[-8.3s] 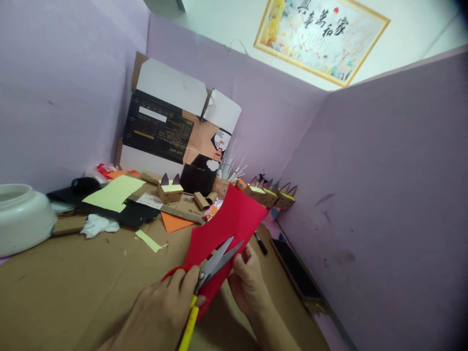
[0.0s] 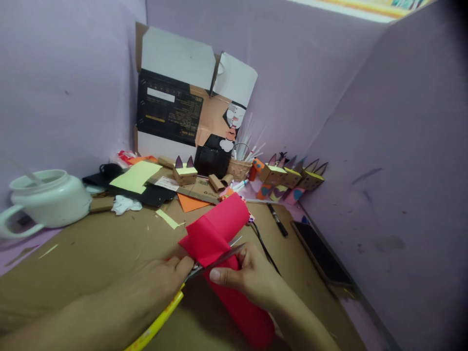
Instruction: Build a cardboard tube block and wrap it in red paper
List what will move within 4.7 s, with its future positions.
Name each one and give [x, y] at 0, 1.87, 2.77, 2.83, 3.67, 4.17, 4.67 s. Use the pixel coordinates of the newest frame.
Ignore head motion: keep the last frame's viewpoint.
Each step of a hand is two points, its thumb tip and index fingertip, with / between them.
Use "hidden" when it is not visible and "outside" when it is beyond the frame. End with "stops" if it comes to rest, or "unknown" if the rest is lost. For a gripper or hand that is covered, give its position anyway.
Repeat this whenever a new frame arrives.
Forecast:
scissors with red and yellow handles: [192, 277] [166, 220] stops
red paper sheet: [216, 232] [248, 237] [144, 73] [107, 89] [131, 176] stops
red-wrapped cardboard tube: [243, 302] [209, 226] [171, 207] [164, 204] [195, 197] [215, 214] [215, 223]
left hand: [173, 279]/[186, 275] [219, 243]/[212, 222] [182, 222]/[179, 214] [178, 218]/[174, 212] unknown
right hand: [206, 277]/[207, 269] [259, 266]/[251, 205] [184, 107]/[177, 100] [171, 121]/[158, 114] [203, 186]/[213, 181] [213, 228]/[220, 213] [234, 216]/[235, 213]

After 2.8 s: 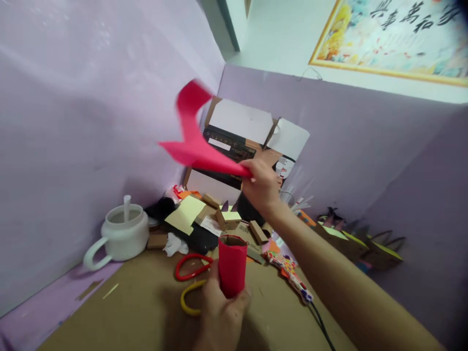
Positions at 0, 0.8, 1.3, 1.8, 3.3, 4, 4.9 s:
red paper sheet: [199, 148] [186, 211] stops
red-wrapped cardboard tube: [233, 265] [274, 270] [282, 288] [287, 304] [287, 320] [301, 323] [299, 325]
right hand: [244, 177]/[234, 170] [280, 257]/[280, 245] [280, 308]/[284, 286] [309, 300]/[305, 293] [275, 340]/[281, 305] [324, 343]/[339, 294] [317, 310]/[296, 291]

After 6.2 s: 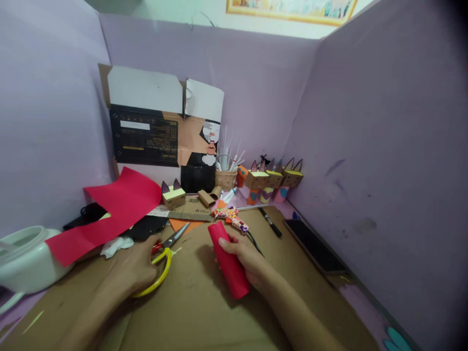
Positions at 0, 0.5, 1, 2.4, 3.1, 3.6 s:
scissors with red and yellow handles: [162, 250] [180, 223] hidden [185, 250] stops
red-wrapped cardboard tube: [228, 260] [232, 244] [235, 248] [234, 249] [236, 243] [237, 243]
left hand: [157, 259]/[159, 243] [187, 227]/[193, 212] unknown
right hand: [216, 240]/[215, 237] [236, 247]/[222, 227] [235, 246]/[223, 240] [223, 245]/[219, 232] [224, 241]/[221, 228] [223, 240]/[221, 231]

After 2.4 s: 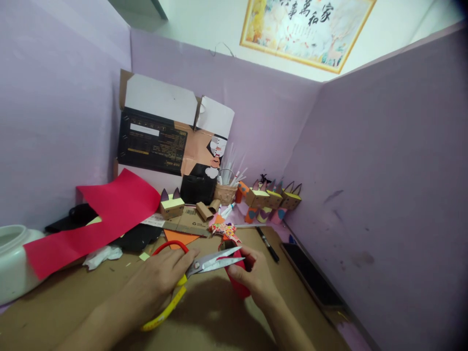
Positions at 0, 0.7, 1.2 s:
left hand: [175, 274]/[199, 250] [172, 272]/[194, 255] [171, 276]/[193, 261]

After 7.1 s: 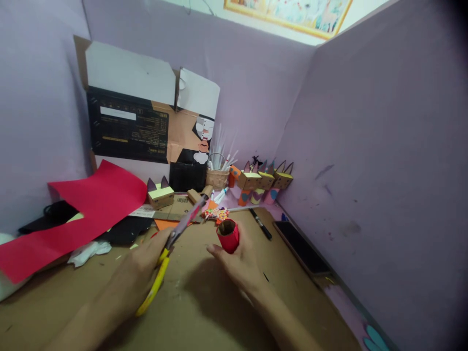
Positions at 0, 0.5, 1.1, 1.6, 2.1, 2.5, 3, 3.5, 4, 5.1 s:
red-wrapped cardboard tube: [228, 237] [224, 241] [220, 247] [218, 247] [218, 247] [217, 246] [224, 237] [223, 241] stops
right hand: [210, 245]/[220, 227] [210, 247]/[211, 231] [215, 256]/[205, 238] [213, 254]/[202, 238] [211, 254]/[203, 238] [211, 252]/[205, 237] [214, 245]/[217, 221] [208, 248]/[211, 230] [209, 251]/[208, 239] [211, 248]/[212, 227]

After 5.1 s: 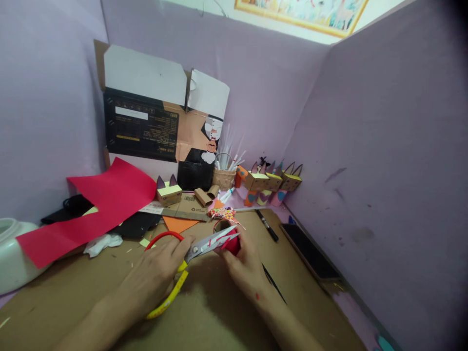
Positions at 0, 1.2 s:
scissors with red and yellow handles: [187, 256] [147, 240]
left hand: [171, 261]/[193, 239] [143, 247]/[149, 237]

